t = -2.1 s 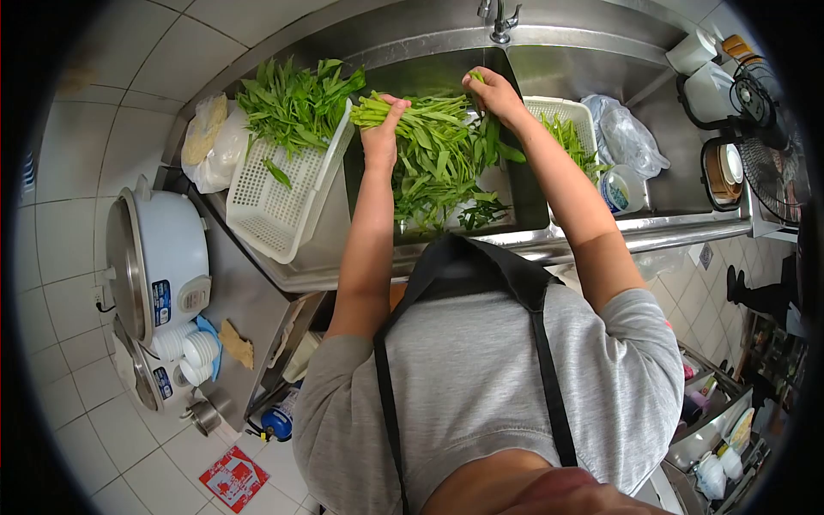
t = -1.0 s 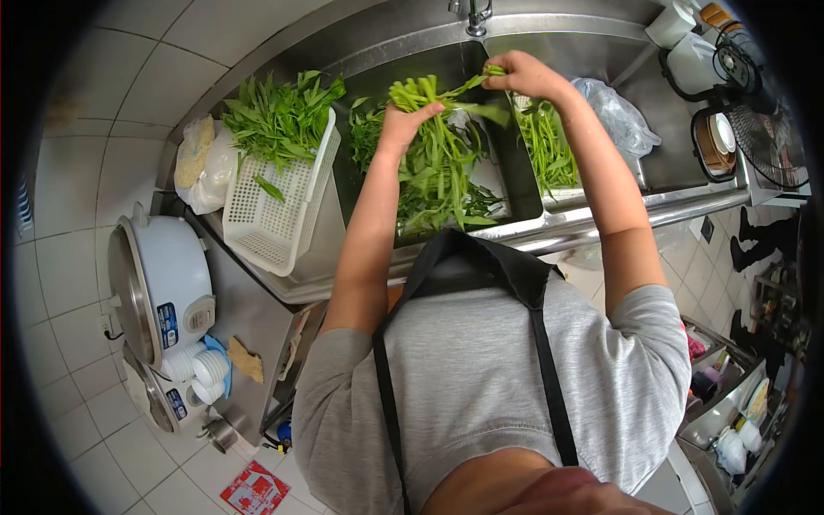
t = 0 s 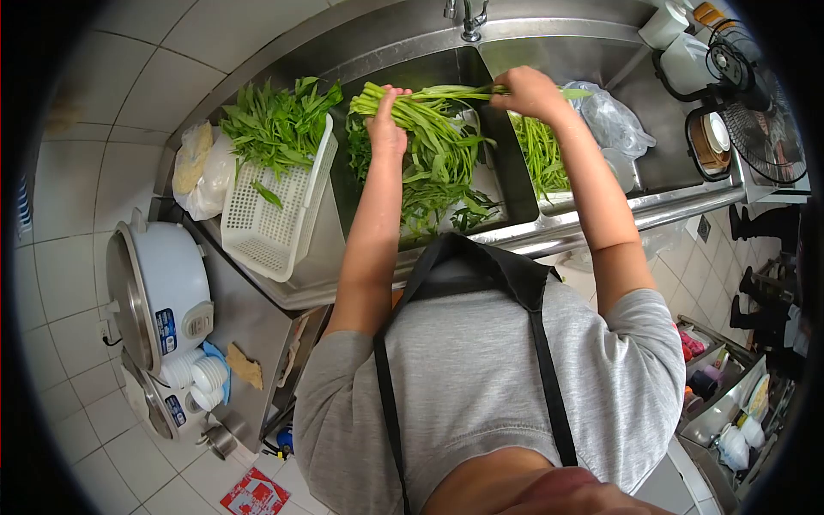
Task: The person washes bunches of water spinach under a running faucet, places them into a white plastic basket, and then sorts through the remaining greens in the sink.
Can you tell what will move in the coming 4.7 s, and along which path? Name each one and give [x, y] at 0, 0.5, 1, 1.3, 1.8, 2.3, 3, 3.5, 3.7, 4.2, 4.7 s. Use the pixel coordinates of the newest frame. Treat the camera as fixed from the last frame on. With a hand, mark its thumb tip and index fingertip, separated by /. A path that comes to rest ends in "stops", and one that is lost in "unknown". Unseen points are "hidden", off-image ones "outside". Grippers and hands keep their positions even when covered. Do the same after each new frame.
bunch of long water spinach stalks: [418, 122] [398, 128] [393, 128] [391, 134] [390, 130] [388, 132] [396, 129] [393, 134] [395, 130] stops
handful of leafy water spinach tips: [538, 98] [610, 124] [486, 140] [482, 138] [488, 128] [477, 132] [477, 124] [492, 104] [474, 116] [482, 117] [586, 111]
left hand: [394, 88]/[390, 86] [367, 95]/[363, 92] [348, 102]/[350, 97] [353, 109]/[350, 105] [355, 97]/[350, 96] [362, 99]/[355, 96] [371, 102]/[365, 101] [367, 102]/[360, 101] [373, 101]/[365, 99] [390, 97]/[383, 93] [375, 96]/[368, 92]
right hand: [497, 99]/[499, 87] [581, 102]/[586, 84] [436, 121]/[435, 120] [428, 118]/[428, 123] [452, 114]/[453, 113] [439, 108]/[435, 113] [474, 72]/[469, 75] [449, 76]/[453, 68] [437, 88]/[437, 82] [437, 83]/[430, 70] [565, 80]/[570, 73]

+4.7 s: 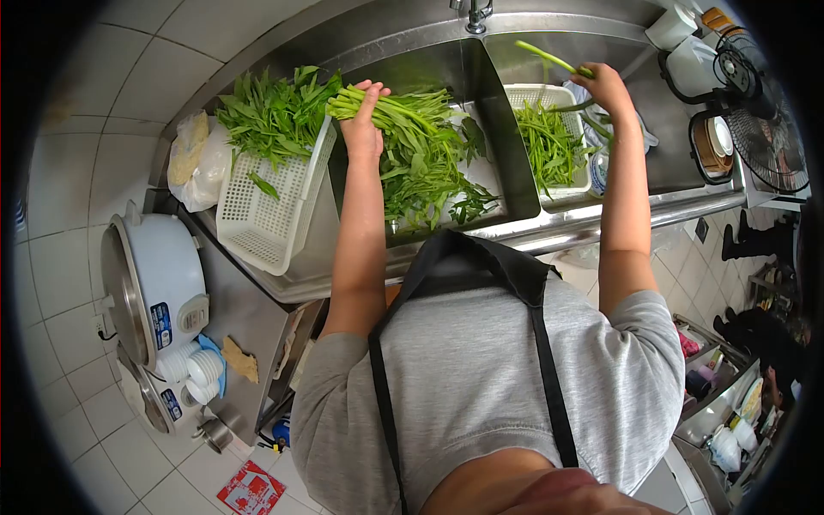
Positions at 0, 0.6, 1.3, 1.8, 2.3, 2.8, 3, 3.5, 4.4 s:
bunch of long water spinach stalks: [402, 122] [413, 117] [411, 125] [385, 124] [398, 120] [405, 124] [404, 125] [403, 124] [413, 118]
handful of leafy water spinach tips: [592, 109] [468, 134] [475, 126] [521, 88] [506, 128] [477, 118] [477, 118] [478, 123] [506, 116]
left hand: [377, 87]/[370, 82] [385, 80]/[378, 74] [400, 93]/[394, 91] [344, 97]/[338, 95] [357, 88]/[350, 85] [368, 86]/[366, 86] [369, 87]/[367, 88] [388, 88]/[385, 84] [414, 84]/[412, 75]
right hand: [572, 77]/[577, 70] [448, 120]/[446, 112] [463, 76]/[462, 80] [552, 45]/[545, 43] [456, 95]/[453, 89] [432, 90]/[427, 80] [436, 88]/[430, 83] [435, 91]/[432, 95] [459, 90]/[460, 71]

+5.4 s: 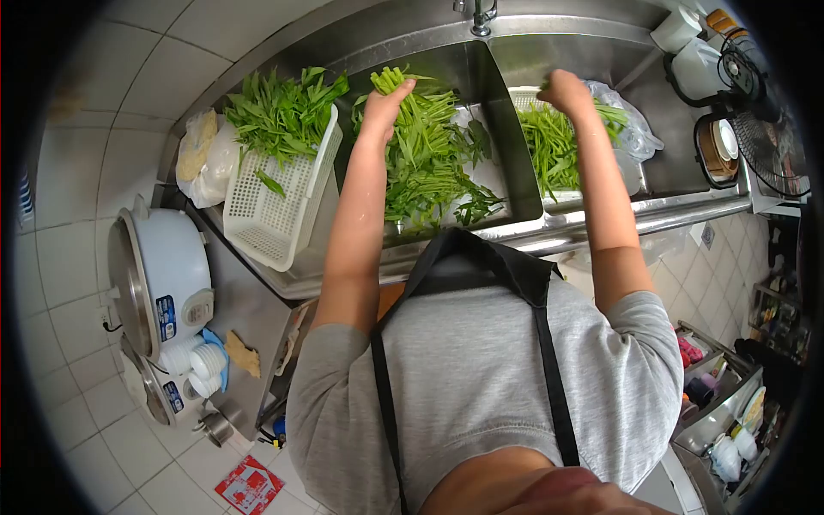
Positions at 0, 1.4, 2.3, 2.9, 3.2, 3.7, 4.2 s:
bunch of long water spinach stalks: [412, 126] [413, 116] [402, 122] [408, 121] [409, 122] [404, 122] [399, 116]
handful of leafy water spinach tips: [582, 113] [475, 117] [504, 75] [483, 112] [476, 112] [488, 78] [570, 40]
left hand: [412, 78]/[411, 79] [393, 84]/[388, 85] [353, 102]/[364, 100] [360, 98]/[370, 97] [365, 98]/[375, 96] [355, 99]/[366, 98] [364, 92]/[368, 92]
right hand: [541, 93]/[548, 86] [455, 71]/[451, 76] [530, 25]/[520, 27] [435, 93]/[432, 87] [434, 80]/[432, 76] [500, 25]/[496, 25] outside

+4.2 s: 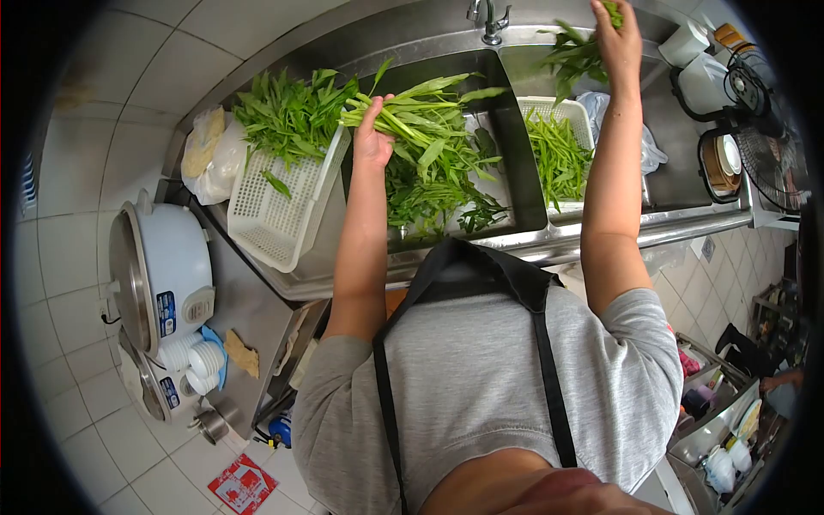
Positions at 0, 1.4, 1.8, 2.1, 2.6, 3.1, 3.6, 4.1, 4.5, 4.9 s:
bunch of long water spinach stalks: [409, 122] [414, 134] [421, 121] [422, 120] [411, 130] [419, 130] [415, 132] [410, 145] [423, 143] [410, 148]
handful of leafy water spinach tips: [582, 54] [631, 143] [557, 136] [486, 146] [518, 126] [529, 124] [509, 132] [530, 105] [510, 124] [534, 90]
left hand: [376, 97]/[379, 97] [424, 93]/[429, 92] [408, 76]/[412, 74] [415, 82]/[414, 83] [411, 87]/[403, 86] [412, 78]/[412, 84] [396, 89]/[401, 94] [418, 109]/[414, 105] [424, 106]/[421, 103] [397, 105]/[399, 107]
right hand: [597, 6]/[607, 3] [599, 103]/[610, 109] [519, 109]/[519, 102] [439, 116]/[447, 105] [492, 76]/[493, 78] [489, 88]/[491, 70] [473, 88]/[474, 85] [485, 106]/[479, 93] [485, 85]/[483, 84] [553, 43]/[544, 41]

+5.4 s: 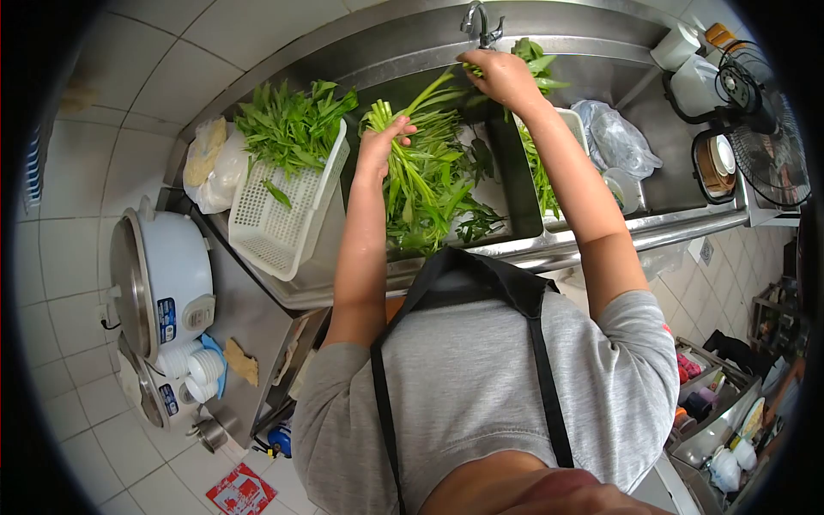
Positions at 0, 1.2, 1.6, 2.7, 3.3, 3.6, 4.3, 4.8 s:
bunch of long water spinach stalks: [407, 157] [418, 137] [430, 135] [401, 131] [411, 130] [422, 126] [407, 123] [403, 121]
handful of leafy water spinach tips: [528, 70] [607, 122] [494, 164] [507, 136] [482, 145] [469, 146] [534, 132] [489, 143]
left hand: [403, 115]/[406, 116] [409, 93]/[410, 101] [410, 86]/[417, 93] [372, 99]/[371, 100] [376, 102]/[389, 103] [393, 100]/[404, 101] [353, 102]/[372, 98] [351, 102]/[369, 98]
right hand: [471, 66]/[468, 53] [556, 99]/[554, 86] [455, 140]/[453, 131] [520, 75]/[514, 75] [435, 130]/[438, 118] [451, 105]/[448, 107] [502, 94]/[504, 86] [451, 122]/[451, 114]

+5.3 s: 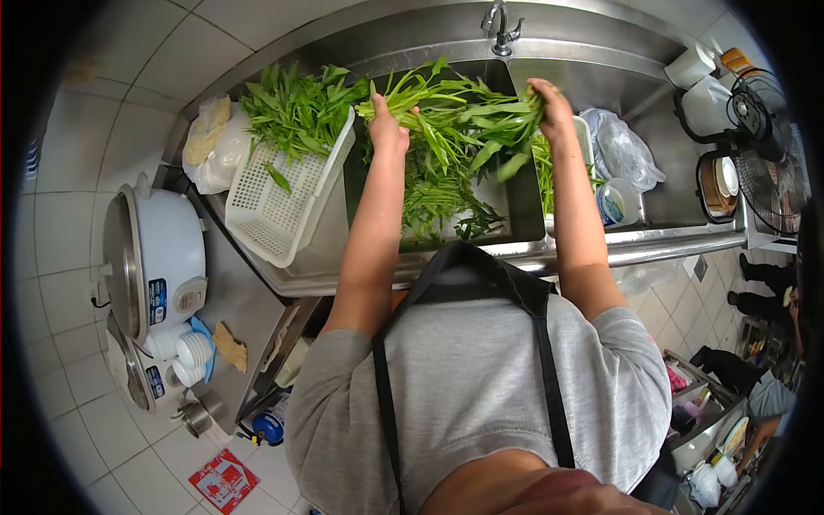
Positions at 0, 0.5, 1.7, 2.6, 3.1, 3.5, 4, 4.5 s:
bunch of long water spinach stalks: [420, 116] [426, 111] [469, 100] [454, 114] [442, 113] [445, 117] [448, 125] [448, 125]
handful of leafy water spinach tips: [507, 126] [580, 99] [525, 146] [611, 169] [508, 150] [510, 130] [490, 143] [499, 126]
left hand: [375, 92]/[395, 92] [381, 81]/[402, 83] [483, 61]/[476, 57] [457, 70]/[467, 73] [440, 84]/[449, 68] [435, 77]/[443, 85] [436, 91]/[449, 95] [419, 92]/[433, 93]
right hand: [535, 80]/[529, 77] [533, 86]/[534, 71] [492, 105]/[491, 93] [592, 140]/[600, 123] [471, 125]/[470, 116] [474, 122]/[470, 112] [483, 103]/[479, 104] [528, 94]/[525, 95]

